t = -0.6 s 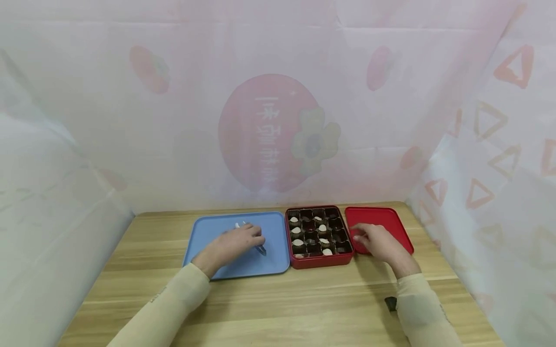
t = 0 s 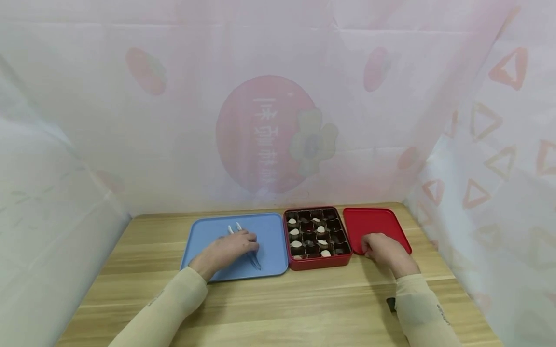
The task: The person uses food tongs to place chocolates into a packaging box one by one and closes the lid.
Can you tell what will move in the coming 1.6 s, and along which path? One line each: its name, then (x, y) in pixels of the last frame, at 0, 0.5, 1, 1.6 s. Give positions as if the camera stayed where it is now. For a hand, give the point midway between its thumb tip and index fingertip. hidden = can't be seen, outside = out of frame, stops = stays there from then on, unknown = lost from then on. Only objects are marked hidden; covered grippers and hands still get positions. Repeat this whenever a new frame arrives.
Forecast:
red square box lid: (377, 230) (385, 223) (378, 202) (343, 197)
left hand: (245, 251) (244, 252) (252, 250) (281, 207)
right hand: (359, 252) (362, 226) (376, 192) (366, 184)

